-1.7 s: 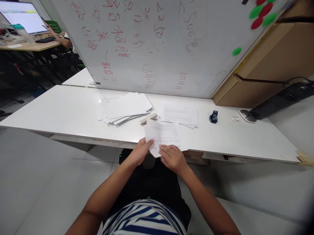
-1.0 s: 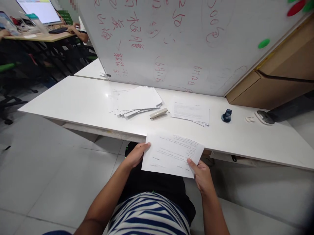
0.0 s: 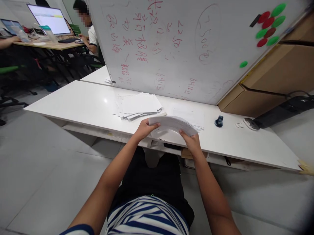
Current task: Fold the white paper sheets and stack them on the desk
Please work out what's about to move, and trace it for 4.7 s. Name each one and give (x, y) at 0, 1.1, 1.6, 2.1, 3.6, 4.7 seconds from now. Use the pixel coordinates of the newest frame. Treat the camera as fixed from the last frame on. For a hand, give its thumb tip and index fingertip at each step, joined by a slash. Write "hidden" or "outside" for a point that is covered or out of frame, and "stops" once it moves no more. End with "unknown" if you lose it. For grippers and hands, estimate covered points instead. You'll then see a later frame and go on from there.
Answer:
white printed paper sheets: (173, 125) (172, 127) (193, 139) (184, 140) (173, 135) (173, 134)
beige stapler: (160, 115) hidden (160, 117) (159, 123) stops
left hand: (160, 124)/(159, 122) (163, 126)/(162, 124) (162, 119)/(164, 114) (158, 122)/(163, 116) (167, 116)/(167, 113) (166, 115)/(167, 113)
right hand: (180, 130)/(180, 126) (182, 134)/(181, 132) (198, 147)/(199, 146) (191, 148)/(191, 147) (181, 141)/(181, 138) (179, 140)/(180, 138)

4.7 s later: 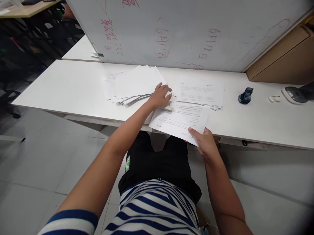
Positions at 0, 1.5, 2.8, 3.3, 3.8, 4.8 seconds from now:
white printed paper sheets: (180, 121) (183, 124) (210, 145) (179, 81) (132, 82) (132, 82)
beige stapler: (165, 107) (165, 108) (165, 108) hidden hidden (152, 104)
right hand: (188, 128)/(189, 124) (193, 133)/(193, 130) (224, 157)/(225, 148) (187, 94)/(191, 86) (158, 76)/(159, 57) (197, 97)/(196, 94)

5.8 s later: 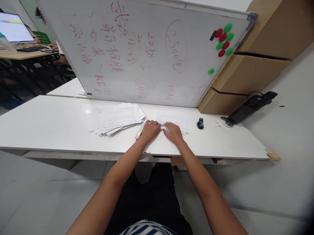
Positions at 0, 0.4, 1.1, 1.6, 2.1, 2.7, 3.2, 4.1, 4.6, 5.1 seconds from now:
white printed paper sheets: (170, 122) (169, 122) (169, 122) (169, 122) (169, 123) (166, 124) (163, 156) (162, 167) (164, 140) (152, 143)
left hand: (161, 129)/(159, 127) (160, 127)/(158, 128) (158, 127)/(157, 128) (159, 128)/(157, 129) (161, 128)/(158, 128) (157, 123)/(158, 116) (146, 150)/(150, 148) (145, 169)/(141, 171) (141, 147)/(140, 139) (140, 145)/(140, 139)
right hand: (164, 129)/(163, 125) (165, 127)/(163, 127) (165, 129)/(162, 126) (163, 130)/(163, 125) (165, 129)/(162, 127) (175, 126)/(172, 124) (164, 171)/(157, 163) (178, 169)/(177, 165) (176, 148)/(177, 142) (162, 145)/(163, 140)

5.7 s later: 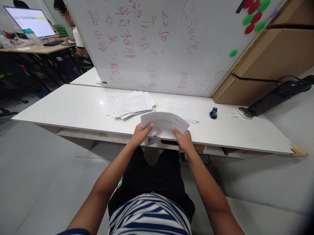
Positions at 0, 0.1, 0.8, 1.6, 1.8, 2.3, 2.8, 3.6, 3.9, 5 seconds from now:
white printed paper sheets: (164, 124) (166, 126) (170, 139) (175, 141) (174, 141) (172, 140) (173, 136) (156, 122) (159, 123) (190, 139)
left hand: (153, 124)/(153, 121) (149, 124)/(152, 121) (148, 130)/(151, 136) (151, 132)/(154, 134) (151, 134)/(154, 134) (150, 133)/(151, 135) (156, 129)/(157, 126) (147, 123)/(146, 118) (147, 123)/(147, 119) (153, 119)/(151, 116)
right hand: (173, 128)/(173, 125) (175, 129)/(176, 127) (185, 142)/(183, 138) (190, 142)/(190, 138) (191, 142)/(190, 139) (190, 141)/(189, 138) (187, 135)/(188, 130) (167, 126)/(167, 122) (173, 123)/(173, 115) (195, 146)/(195, 142)

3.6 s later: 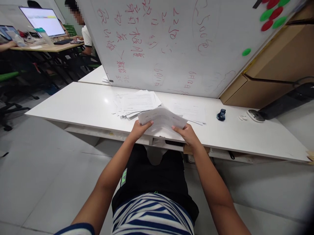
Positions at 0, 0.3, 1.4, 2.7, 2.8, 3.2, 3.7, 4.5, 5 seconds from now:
white printed paper sheets: (162, 121) (165, 123) (196, 140) (171, 129) (171, 129) (170, 129) (171, 131) (192, 144) (188, 144)
beige stapler: hidden hidden (156, 115) (158, 119) (159, 120) (159, 120) (160, 121) (159, 120) (157, 120)
left hand: (153, 122)/(151, 118) (153, 123)/(153, 119) (159, 118)/(157, 116) (164, 110)/(164, 107) (164, 110)/(165, 107) (164, 111)/(165, 108) (165, 112)/(165, 110) (164, 112)/(163, 109) (164, 108)/(164, 110)
right hand: (173, 126)/(173, 122) (180, 123)/(180, 115) (202, 147)/(201, 143) (178, 133)/(178, 133) (179, 134)/(178, 132) (179, 134)/(179, 133) (179, 135)/(178, 134) (203, 152)/(202, 147) (200, 151)/(199, 145)

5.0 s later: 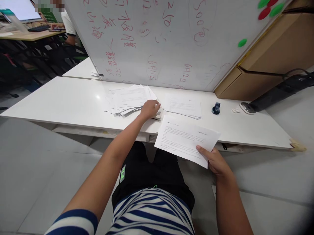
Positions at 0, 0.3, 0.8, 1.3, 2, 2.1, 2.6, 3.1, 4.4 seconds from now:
white printed paper sheets: (186, 140) (185, 138) (155, 95) (134, 99) stops
beige stapler: (155, 117) (155, 117) (151, 117) (152, 117) (151, 115) (151, 115) (151, 115) (148, 114) (146, 113)
left hand: (160, 104)/(160, 106) (145, 101)/(148, 103) (150, 121)/(151, 114) (149, 121)/(151, 115) (149, 120)/(149, 114) (149, 120)/(149, 114) (149, 120)/(149, 114) (145, 118)/(145, 114) (179, 119)/(174, 107)
right hand: (198, 146)/(196, 140) (196, 145)/(195, 138) (161, 102)/(164, 100) (144, 99)/(149, 93) (181, 111)/(179, 110) (183, 110)/(180, 111) (182, 112)/(181, 112) stops

